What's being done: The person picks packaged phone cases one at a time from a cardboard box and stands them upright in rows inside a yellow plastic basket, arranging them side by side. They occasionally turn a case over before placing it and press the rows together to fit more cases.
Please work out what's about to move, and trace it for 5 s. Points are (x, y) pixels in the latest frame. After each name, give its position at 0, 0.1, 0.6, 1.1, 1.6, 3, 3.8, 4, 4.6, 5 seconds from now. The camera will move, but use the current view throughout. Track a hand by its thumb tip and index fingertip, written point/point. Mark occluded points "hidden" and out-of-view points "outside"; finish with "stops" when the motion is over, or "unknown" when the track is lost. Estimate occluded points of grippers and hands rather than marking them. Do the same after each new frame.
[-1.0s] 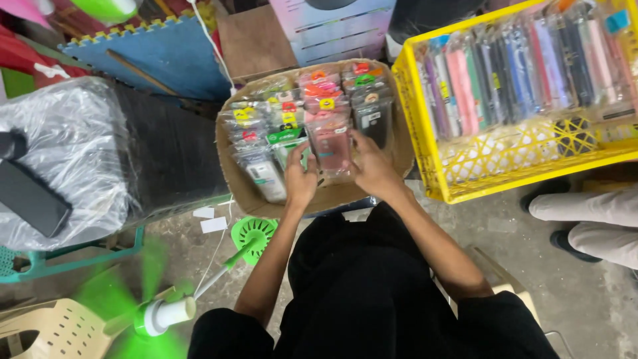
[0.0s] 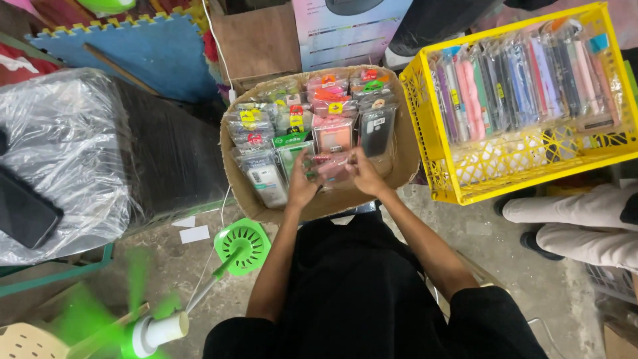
pink packaged phone case stack: (334, 167) (333, 168) (334, 173) (338, 170) (335, 166) (470, 98) (479, 84) (476, 81) (469, 75) (477, 75)
black packaged phone cases: (376, 130) (376, 130) (373, 129) (383, 135) (365, 161) hidden hidden hidden hidden hidden
left hand: (326, 176)/(306, 148) (327, 176)/(318, 157) (327, 179)/(325, 167) (330, 175)/(328, 163) (324, 148)/(328, 139) (470, 94)/(435, 73) (485, 146)/(490, 86) (488, 138)/(485, 87) (494, 130)/(483, 79) (498, 132)/(472, 78)
right hand: (346, 167)/(348, 157) (348, 167)/(349, 156) (363, 137)/(395, 107) (368, 141)/(394, 127) (357, 141)/(355, 133) (498, 110)/(522, 68) (499, 96)/(515, 52) (497, 91)/(515, 47) (481, 86)/(508, 38) (542, 86)/(600, 47)

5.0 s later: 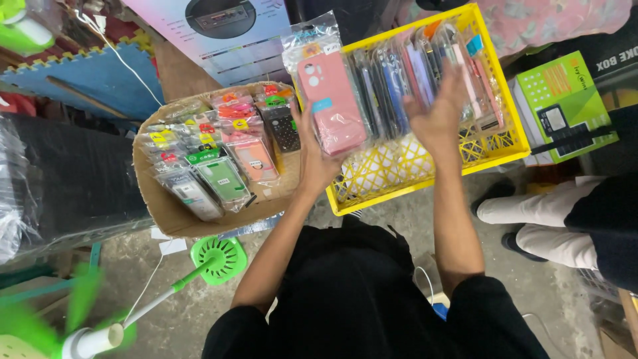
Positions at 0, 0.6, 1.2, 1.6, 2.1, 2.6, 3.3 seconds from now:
peach packaged phone case stack: (255, 158) (255, 158) (255, 158) (255, 158) (255, 158) (247, 156) (229, 159)
dusty-rose packaged phone case: (483, 84) (485, 83) (474, 71) (477, 65) hidden hidden hidden
left hand: (358, 150)/(305, 102) (358, 155)/(301, 107) (346, 157)/(298, 111) (352, 160)/(293, 112) (244, 179)/(238, 165) (210, 191)/(208, 180) (226, 193)/(183, 137)
right hand: (407, 100)/(450, 58) (470, 130)/(498, 126) (445, 110)/(479, 86) (392, 134)/(447, 99) (226, 190)/(221, 159) (238, 159)/(256, 130) (223, 178)/(246, 142)

